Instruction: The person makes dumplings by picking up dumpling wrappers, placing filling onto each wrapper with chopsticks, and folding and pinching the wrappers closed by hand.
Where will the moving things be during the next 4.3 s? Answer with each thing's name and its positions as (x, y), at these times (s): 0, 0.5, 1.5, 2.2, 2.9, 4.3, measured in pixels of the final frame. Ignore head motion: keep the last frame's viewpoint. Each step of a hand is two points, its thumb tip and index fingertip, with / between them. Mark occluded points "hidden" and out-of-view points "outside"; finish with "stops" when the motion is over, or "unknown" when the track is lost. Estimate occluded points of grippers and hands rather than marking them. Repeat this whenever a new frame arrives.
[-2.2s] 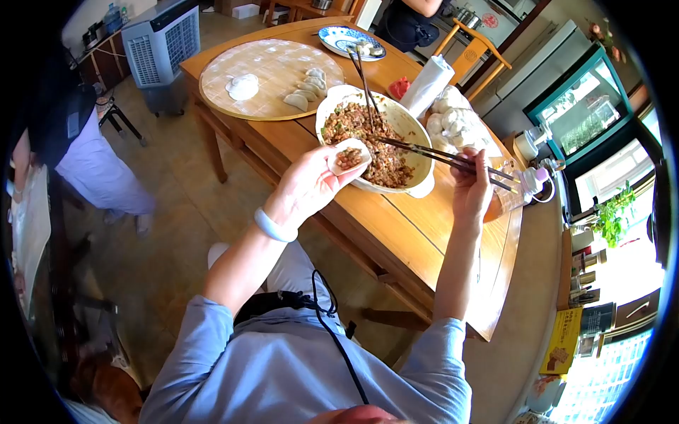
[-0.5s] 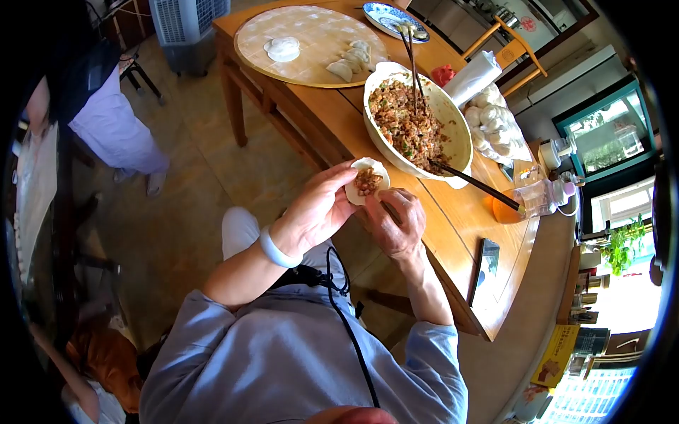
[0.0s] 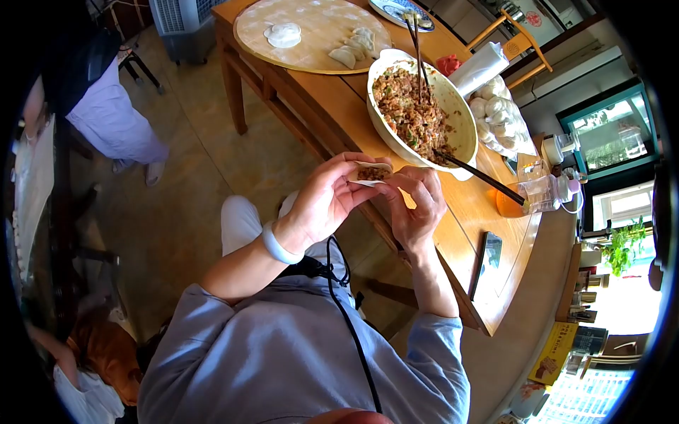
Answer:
dumpling wrapper with filling: (370, 174) (359, 176) (349, 177) (362, 178) (359, 185) (320, 176)
left hand: (351, 158)/(371, 157) (341, 160)/(366, 153) (343, 168)/(353, 149) (348, 169)/(372, 161) (346, 167)/(375, 169) (338, 173)/(319, 123)
right hand: (383, 185)/(392, 178) (359, 198)/(375, 170) (365, 182)/(365, 171) (374, 172)/(376, 161) (371, 181)/(368, 171) (329, 176)/(318, 164)

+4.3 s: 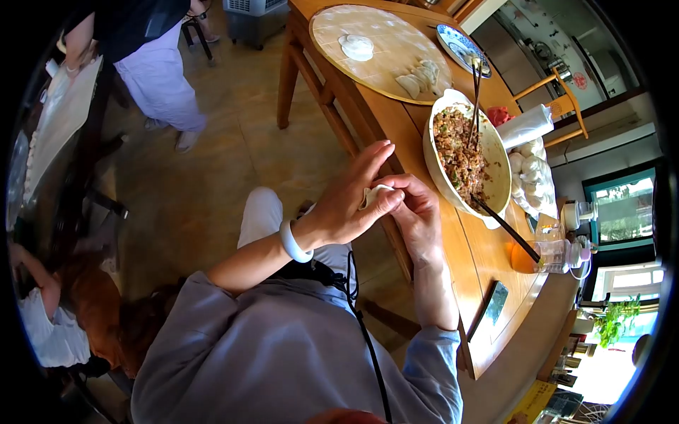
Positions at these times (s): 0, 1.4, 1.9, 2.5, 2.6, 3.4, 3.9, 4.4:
dumpling wrapper with filling: (379, 195) (262, 199) (233, 210) (224, 209) (222, 207) (212, 215) (187, 166) (232, 95)
left hand: (397, 197)/(388, 146) (242, 179)/(276, 177) (205, 194)/(239, 195) (197, 195)/(228, 191) (198, 197)/(227, 193) (190, 205)/(216, 202) (163, 153)/(193, 151) (208, 81)/(241, 83)
right hand: (389, 197)/(380, 183) (275, 197)/(275, 182) (238, 214)/(246, 182) (232, 220)/(238, 178) (234, 216)/(240, 172) (245, 239)/(231, 202) (300, 228)/(264, 172) (428, 94)/(364, 58)

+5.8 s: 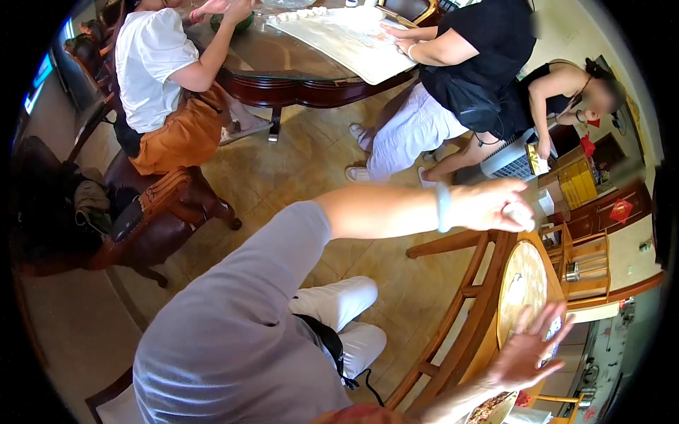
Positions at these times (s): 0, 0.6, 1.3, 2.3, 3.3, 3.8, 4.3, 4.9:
dumpling wrapper with filling: (518, 215) (569, 168) (371, 286) (402, 266) (440, 355) (448, 376) (454, 384) (452, 373)
left hand: (524, 184)/(529, 213) (568, 136)/(574, 166) (376, 269)/(380, 285) (407, 249)/(410, 262) (452, 331)/(449, 357) (465, 360)/(459, 376) (473, 370)/(465, 387) (470, 352)/(466, 362)
right hand: (565, 364)/(572, 313) (616, 370)/(635, 322) (411, 331)/(415, 316) (421, 336)/(425, 321) (430, 357)/(469, 334) (447, 373)/(473, 358) (456, 386)/(479, 370) (448, 371)/(461, 367)

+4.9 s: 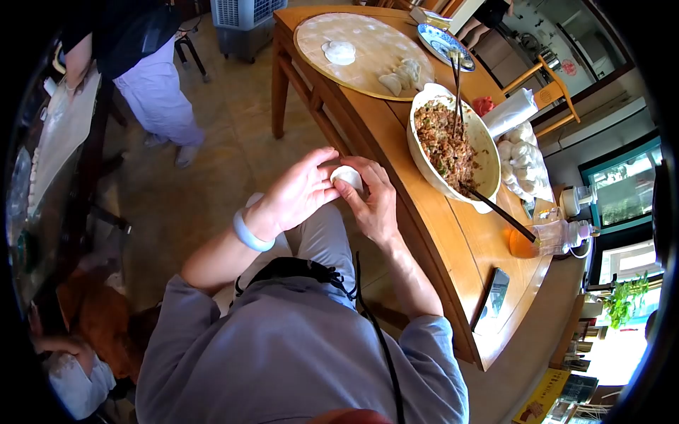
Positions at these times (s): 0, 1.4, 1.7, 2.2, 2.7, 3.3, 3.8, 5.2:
dumpling wrapper with filling: (346, 179) (319, 171) (321, 169) (328, 175) (333, 170) (395, 49) (412, 56) (411, 57)
left hand: (323, 149)/(345, 156) (297, 137)/(343, 145) (298, 137)/(341, 148) (307, 140)/(347, 155) (310, 132)/(350, 150) (268, 136)/(300, 144) (220, 179)/(243, 179) (234, 164)/(259, 164)
right hand: (340, 184)/(347, 165) (330, 181)/(329, 162) (343, 174)/(340, 161) (336, 178)/(334, 165) (336, 177)/(334, 158) (394, 55)/(394, 47) (413, 59)/(413, 54) (343, 45)/(351, 46)

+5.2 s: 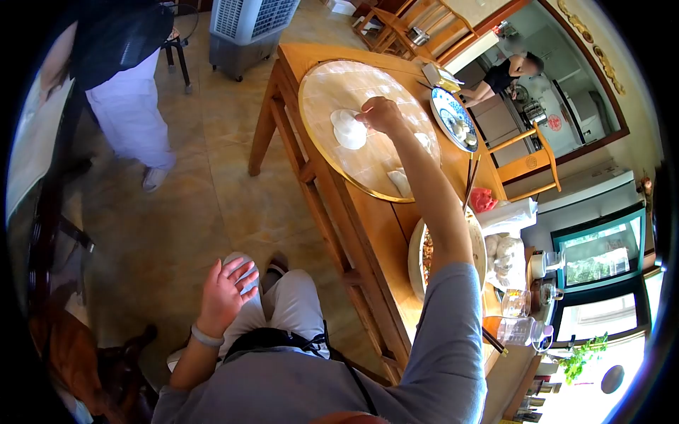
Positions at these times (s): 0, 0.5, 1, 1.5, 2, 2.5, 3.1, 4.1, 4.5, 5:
pair of dark chopsticks: (489, 338) (489, 338) (489, 338) (489, 338) (489, 338) (489, 338) (500, 316) (487, 324) (481, 316) (499, 324)
round white dumpling wrapper: (350, 130) (357, 117) (353, 163) (308, 337) (324, 349) (394, 318) (428, 297) (424, 294) (425, 291) (448, 300)
left hand: (216, 262)/(243, 260) (208, 278)/(237, 276) (257, 253)/(277, 242) (317, 332)/(332, 312) (325, 342)/(339, 331) (386, 310)/(400, 297) (418, 283)/(429, 272) (411, 275)/(424, 270) (414, 275)/(421, 266) (441, 271)/(451, 272)
right hand: (355, 116)/(363, 116) (369, 105)/(370, 105) (369, 146)/(365, 138) (316, 312)/(312, 303) (385, 348)/(382, 334) (483, 331)/(485, 319) (501, 301)/(495, 296) (484, 310)/(478, 301) (491, 303)/(478, 299) (514, 318)/(505, 310)

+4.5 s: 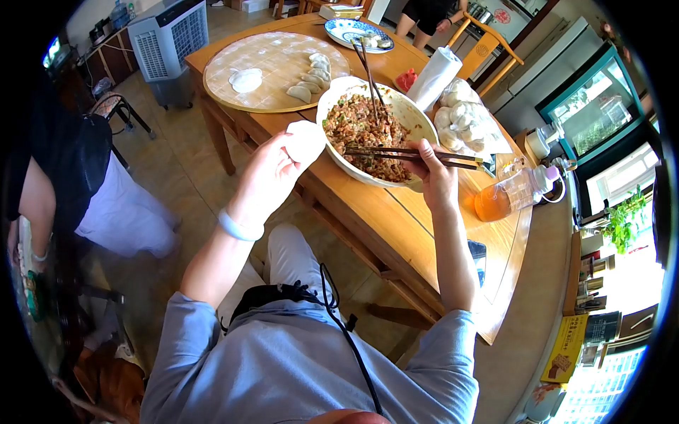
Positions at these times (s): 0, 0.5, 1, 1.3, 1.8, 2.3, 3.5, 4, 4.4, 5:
pair of dark chopsticks: (414, 156) (436, 152) (429, 162) (434, 160) (419, 162) (409, 153) (424, 156) (430, 155) (429, 152) (415, 149)
round white dumpling wrapper: (304, 141) (337, 140) (347, 143) (344, 146) (320, 133) (315, 133) (350, 147) (347, 147) (315, 133) (308, 133)
left hand: (290, 134)/(307, 130) (317, 119)/(343, 122) (322, 121)/(353, 125) (322, 122)/(352, 128) (295, 113)/(325, 116) (291, 114)/(322, 119) (325, 125)/(355, 129) (323, 123)/(356, 131) (288, 113)/(323, 119) (281, 114)/(317, 120)
right hand: (425, 141)/(413, 147) (465, 145)/(449, 143) (443, 170)/(438, 156) (458, 158)/(444, 153) (420, 150)/(413, 152) (418, 140)/(407, 146) (449, 147)/(437, 146) (459, 144)/(444, 145) (435, 141)/(427, 140) (428, 133)/(417, 136)

